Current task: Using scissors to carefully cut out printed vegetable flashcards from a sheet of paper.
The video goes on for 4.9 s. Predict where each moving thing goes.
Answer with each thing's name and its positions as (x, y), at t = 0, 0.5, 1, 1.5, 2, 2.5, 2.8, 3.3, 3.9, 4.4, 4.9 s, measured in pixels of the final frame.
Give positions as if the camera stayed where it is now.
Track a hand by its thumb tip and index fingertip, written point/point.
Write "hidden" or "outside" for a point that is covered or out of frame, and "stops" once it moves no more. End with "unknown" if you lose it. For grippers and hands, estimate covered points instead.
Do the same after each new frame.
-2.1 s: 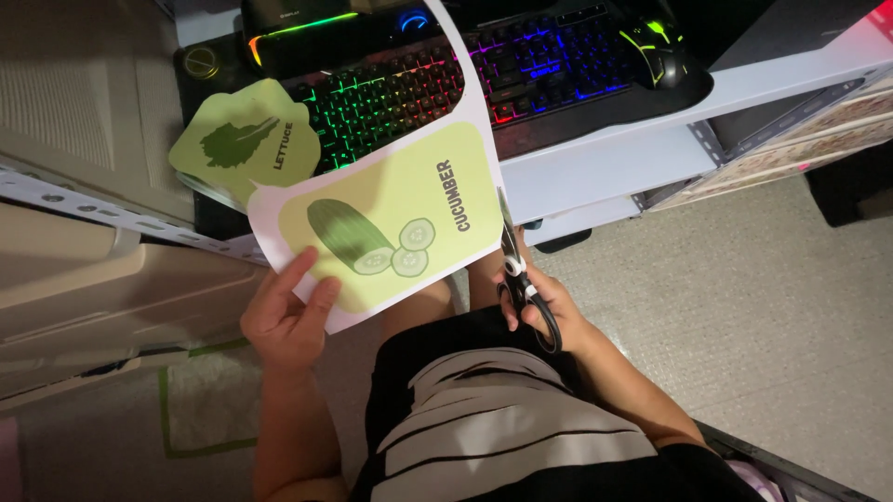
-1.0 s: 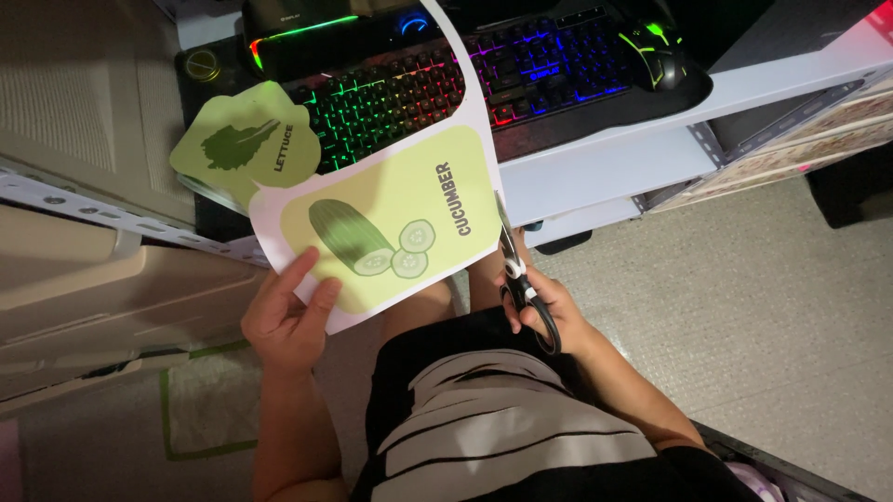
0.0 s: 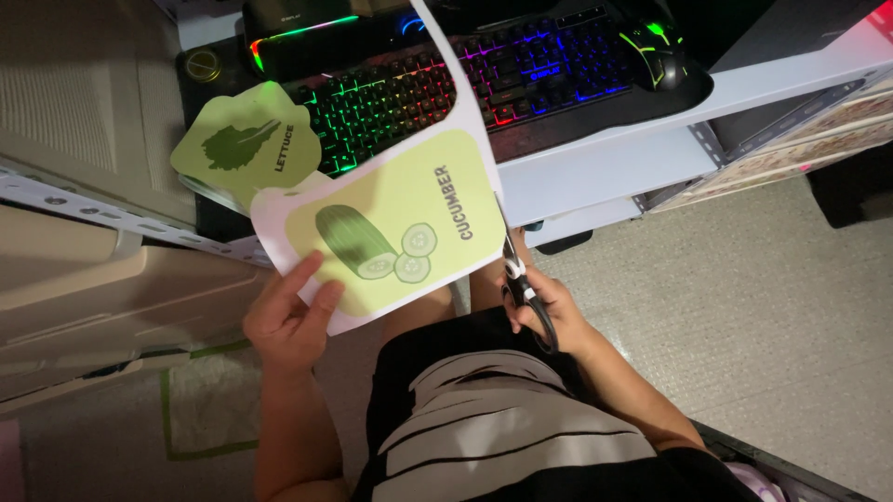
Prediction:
cucumber flashcard sheet: (395, 227) (404, 234) (405, 233) (421, 248) (421, 249) (423, 219) (437, 231) (396, 209) (369, 213) (341, 206) (370, 236)
black and white scissors: (516, 272) (522, 268) (521, 272) (533, 275) (532, 276) (522, 269) (507, 291) (486, 268) (468, 265) (479, 284) (491, 270)
left hand: (333, 295)/(310, 269) (339, 300)/(320, 272) (342, 299)/(323, 271) (350, 305)/(337, 280) (348, 306)/(335, 280) (379, 277)/(367, 255) (426, 290)/(382, 262) (372, 244)/(317, 232) (388, 235)/(293, 213) (383, 235)/(303, 225) (418, 276)/(330, 258)
right hand: (518, 316)/(499, 283) (523, 311)/(502, 271) (514, 309)/(499, 278) (513, 301)/(503, 258) (509, 297)/(501, 259) (499, 292)/(499, 267) (483, 289)/(483, 270) (472, 301)/(470, 277) (457, 301)/(453, 281) (482, 335)/(467, 281) (502, 317)/(461, 253)

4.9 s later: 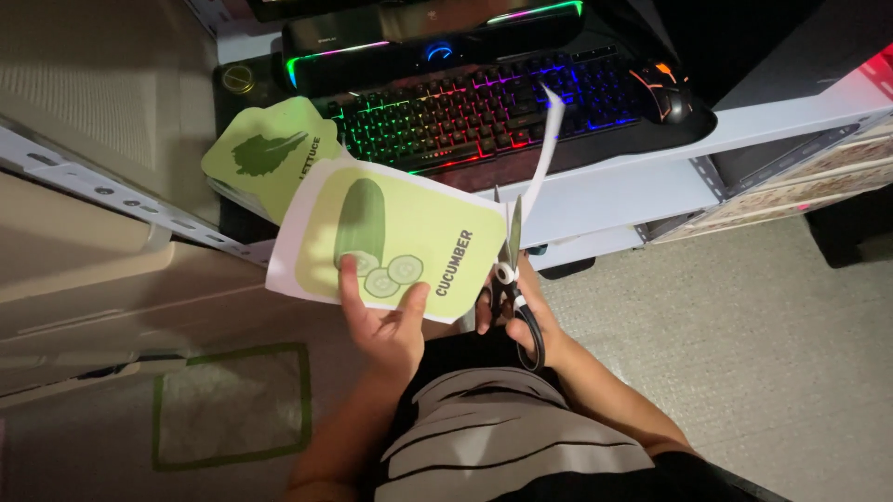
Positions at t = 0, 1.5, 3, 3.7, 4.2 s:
cucumber flashcard sheet: (392, 241) (394, 250) (395, 254) (408, 254) (395, 244)
left hand: (435, 282)/(354, 260) (445, 297)/(353, 287) (438, 306)/(363, 286) (445, 309)/(370, 283) (439, 296)/(352, 266)
right hand: (518, 322)/(480, 260) (482, 327)/(477, 271) (485, 318)/(474, 300) (493, 312)/(486, 278) (489, 318)/(483, 286)

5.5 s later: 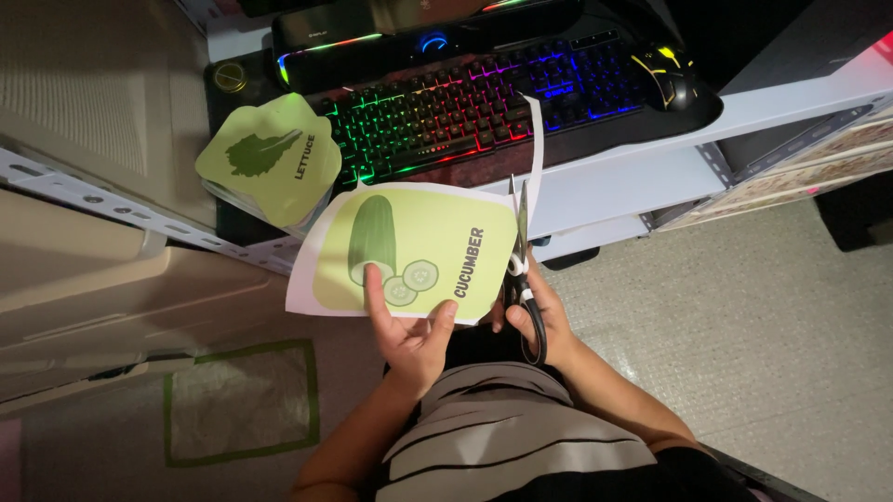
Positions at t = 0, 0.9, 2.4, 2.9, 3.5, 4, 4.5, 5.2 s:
cucumber flashcard sheet: (406, 254) (385, 240) (371, 223) (368, 219) (365, 211) (378, 214) (379, 219) (397, 230)
black and white scissors: (519, 268) (512, 278) (503, 291) stops
left hand: (454, 305)/(366, 273) (425, 287)/(350, 259) (387, 255)/(313, 217) (381, 249)/(312, 211) (374, 241)/(308, 196) (384, 249)/(325, 197) (386, 249)/(327, 199) (402, 260)/(346, 205)
right hand: (509, 307)/(511, 243) (507, 318)/(492, 286) (504, 334)/(488, 305) (504, 338)/(487, 310) (501, 345)/(486, 315) (500, 347)/(483, 314) (500, 343)/(484, 315) (493, 334)/(481, 308)

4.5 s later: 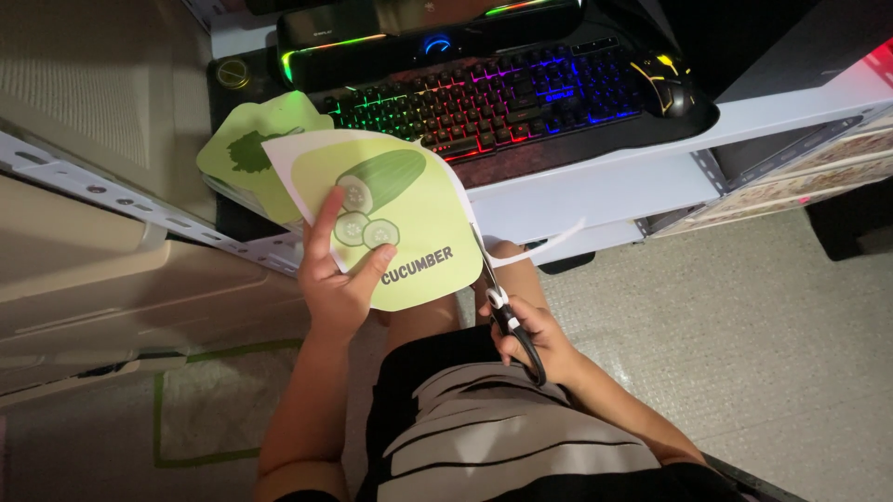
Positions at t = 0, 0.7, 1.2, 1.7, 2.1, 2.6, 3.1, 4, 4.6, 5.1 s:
cucumber flashcard sheet: (382, 219) (400, 230) (398, 226) (410, 248) (409, 216) (413, 222) (420, 231) (424, 238) (437, 248) (448, 259)
black and white scissors: (498, 300) (500, 296) (499, 295) (503, 298) (501, 291) (505, 290) (506, 293) (509, 290) (518, 286) (524, 280)
left hand: (389, 248)/(332, 198) (405, 260)/(350, 204) (406, 260)/(352, 201) (391, 273)/(382, 271) (412, 254)/(387, 212) (412, 263)/(388, 218) (413, 263)/(388, 215) (419, 272)/(395, 225) (430, 281)/(411, 235) (435, 294)/(419, 244)
right hand: (500, 344)/(484, 316) (493, 335)/(482, 309) (494, 335)/(485, 310) (489, 331)/(493, 307) (483, 321)/(481, 289) (489, 318)/(486, 285) (487, 321)/(484, 290) (488, 317)/(485, 290) (492, 317)/(490, 282) (500, 311)/(496, 266)

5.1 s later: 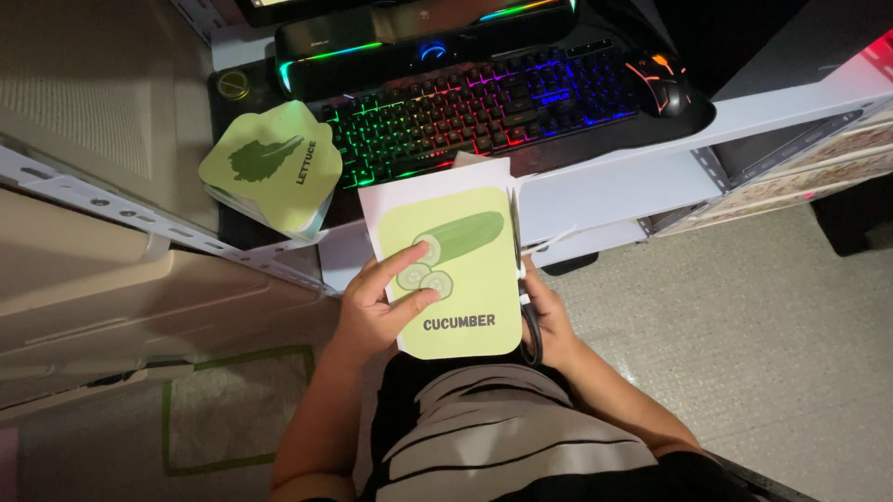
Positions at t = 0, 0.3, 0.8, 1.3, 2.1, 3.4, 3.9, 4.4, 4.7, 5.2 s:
cucumber flashcard sheet: (446, 262) (447, 262) (455, 275) (459, 280) (455, 279) (434, 267) (423, 268) (416, 266) (406, 250) (393, 225)
black and white scissors: (522, 282) (522, 280) (530, 271) (533, 272) (532, 273) (525, 277) (520, 281) (515, 282) (508, 274) (496, 284)
left hand: (434, 297)/(417, 249) (435, 299)/(417, 249) (440, 306)/(424, 246) (445, 307)/(431, 248) (442, 305)/(426, 242) (407, 286)/(393, 234) (393, 286)/(383, 230) (386, 282)/(379, 223) (346, 280)/(412, 224) (418, 269)/(430, 276)
right hand: (498, 313)/(494, 269) (498, 313)/(493, 276) (509, 309)/(506, 265) (509, 308)/(507, 266) (514, 307)/(509, 274) (517, 315)/(511, 290) (514, 317)/(508, 295) (514, 318)/(506, 299) (500, 313)/(494, 293) (486, 319)/(482, 294)

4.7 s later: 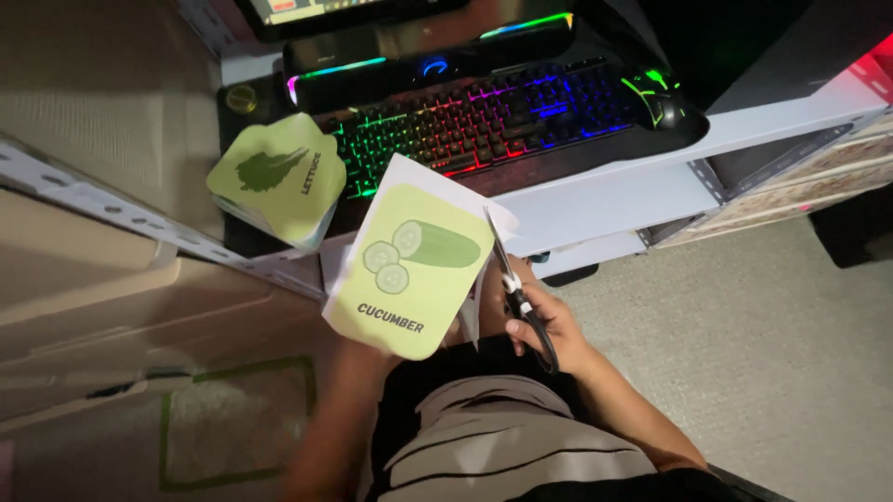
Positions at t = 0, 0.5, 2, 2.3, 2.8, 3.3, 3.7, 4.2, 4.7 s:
cucumber flashcard sheet: (412, 261) (399, 237) (413, 250) (409, 247) (404, 241) (403, 239) (402, 239) (401, 240) (419, 254)
left hand: (354, 290)/(418, 235) (423, 280)/(435, 287) (449, 286)/(462, 312) (437, 281)/(452, 308) (434, 280)/(444, 302) (431, 279)/(444, 295) (432, 278)/(440, 288) (429, 281)/(437, 291) (447, 292)/(454, 317)
right hand: (504, 323)/(498, 303) (491, 329)/(486, 304) (508, 332)/(492, 285) (510, 333)/(493, 296) stops

